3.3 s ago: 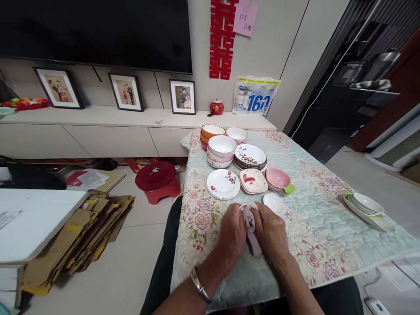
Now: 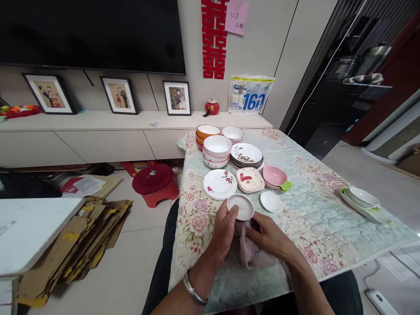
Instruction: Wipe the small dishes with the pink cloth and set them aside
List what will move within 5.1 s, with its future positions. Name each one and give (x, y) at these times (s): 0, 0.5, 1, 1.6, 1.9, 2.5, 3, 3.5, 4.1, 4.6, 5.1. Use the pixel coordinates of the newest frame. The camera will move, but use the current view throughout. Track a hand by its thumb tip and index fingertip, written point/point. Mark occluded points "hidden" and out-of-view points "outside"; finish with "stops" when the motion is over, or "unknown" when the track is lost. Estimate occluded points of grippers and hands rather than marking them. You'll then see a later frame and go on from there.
pink cloth: (251, 249) (264, 244) (264, 244) (264, 244) (264, 244) (264, 244) (264, 244) (264, 244) (265, 257) (256, 231) (258, 239)
small white dish: (240, 207) (251, 214) (317, 187) (368, 194) (362, 194) (366, 193) stops
small white dish: (271, 202) (271, 202) (271, 202) (271, 202) (271, 202) (271, 202) (269, 202) (250, 207) (242, 202) (244, 201) (247, 199)
left hand: (239, 206)/(241, 203) (247, 211)/(246, 217) (250, 217)/(251, 214) (251, 216)/(250, 215) (250, 216)/(251, 215) (251, 218)/(254, 217) (254, 202)/(254, 201) (240, 192)/(255, 200) (234, 188)/(245, 190) (246, 194)/(252, 194) (246, 194)/(251, 189)
right hand: (246, 228)/(239, 223) (259, 212)/(258, 221) (329, 187)/(325, 195) (380, 199)/(376, 203) (372, 199)/(371, 201) (316, 186)/(311, 189) (275, 200)/(274, 203) (259, 197)/(255, 202) (257, 237)/(259, 238) (249, 196)/(248, 195) (251, 196)/(249, 194)

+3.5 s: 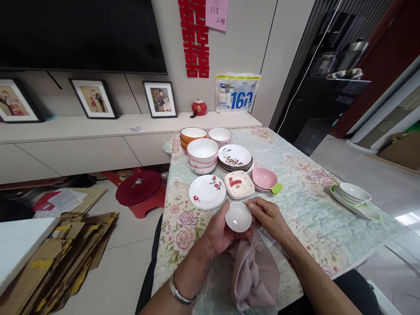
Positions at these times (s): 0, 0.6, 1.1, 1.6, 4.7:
pink cloth: (254, 273) (254, 280) (244, 247) (245, 258) (257, 263)
small white dish: (238, 216) (230, 211) (231, 211) (234, 209) (237, 215)
left hand: (228, 199)/(245, 207) (221, 196)/(233, 196) (233, 203)/(240, 202) (233, 204)/(239, 196) (230, 202)/(242, 204)
right hand: (248, 204)/(245, 209) (246, 252)/(248, 253) (237, 205)/(236, 203) (238, 205)/(237, 202) (241, 224)/(237, 219)

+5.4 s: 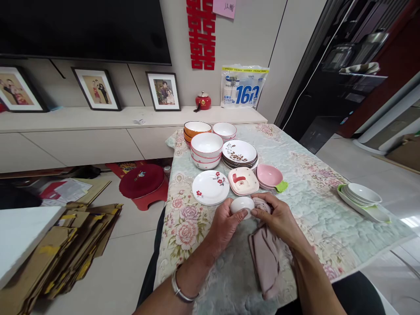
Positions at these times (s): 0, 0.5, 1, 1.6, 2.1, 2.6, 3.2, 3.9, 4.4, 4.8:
small white dish: (242, 207) (241, 212) (243, 212) (245, 208) (245, 214) (247, 211) (250, 215) (252, 217) (251, 218) (254, 215)
left hand: (249, 211)/(244, 208) (248, 217)/(245, 214) (251, 218)/(245, 216) (252, 213)/(247, 207) (257, 220)/(248, 221) (253, 216)/(246, 214) (257, 220)/(249, 218) (258, 224)/(255, 223) (257, 227)/(253, 225) (258, 223)/(252, 221)
right hand: (251, 208)/(251, 197) (246, 212)/(238, 206) (247, 211)/(241, 204) (258, 205)/(254, 196) (250, 208)/(245, 202) (260, 197)/(257, 210) (260, 196)/(253, 206) (259, 198)/(253, 204) (256, 202)/(252, 205) (264, 196)/(256, 202)

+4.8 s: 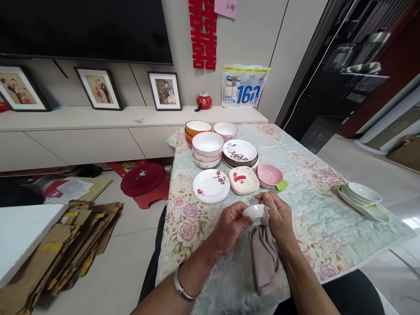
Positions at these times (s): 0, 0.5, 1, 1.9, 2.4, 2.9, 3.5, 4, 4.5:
pink cloth: (264, 255) (265, 257) (264, 254) (263, 262) (267, 264) stops
left hand: (259, 220)/(253, 219) (259, 222)/(254, 221) (261, 224)/(256, 223) (258, 225)/(255, 230) (258, 219)/(253, 216) (260, 223)/(254, 223) (257, 229)/(255, 225) (262, 225)/(255, 222) (260, 221)/(254, 220)
right hand: (265, 195)/(256, 200) (257, 200)/(251, 203) (264, 193)/(255, 199) (257, 205)/(250, 200) (266, 194)/(258, 193) (261, 199)/(253, 196) (258, 203)/(250, 198) (258, 200)/(251, 197) (266, 194)/(257, 195)

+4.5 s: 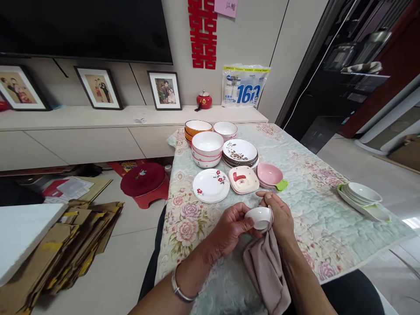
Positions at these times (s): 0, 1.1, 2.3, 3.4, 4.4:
small white dish: (259, 218) (256, 218) (241, 208) stops
left hand: (259, 221)/(253, 220) (262, 226)/(253, 222) (246, 206)/(242, 209) (250, 209)/(244, 210) (250, 209)/(243, 209)
right hand: (266, 193)/(257, 194) (267, 194)/(258, 195) (250, 210)/(245, 199) (255, 211)/(251, 212) (252, 212)/(250, 214)

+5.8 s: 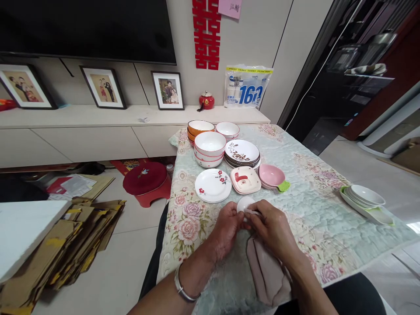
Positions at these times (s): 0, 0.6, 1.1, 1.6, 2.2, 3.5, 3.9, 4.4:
small white dish: (245, 207) (246, 208) (254, 209) (254, 211) (250, 212) (251, 211) (247, 209) (247, 210)
left hand: (253, 210)/(247, 210) (250, 211)/(247, 210) (247, 218)/(255, 222) (259, 223)/(250, 199) (253, 227)/(250, 199) (259, 219)/(255, 199) (252, 211)/(250, 197) (250, 207)/(252, 203)
right hand: (252, 212)/(250, 214) (254, 211)/(253, 216) (264, 200)/(262, 208) (261, 205)/(259, 206) (261, 204)/(257, 202) (254, 213)/(250, 214) (251, 215)/(244, 216) (253, 211)/(246, 212)

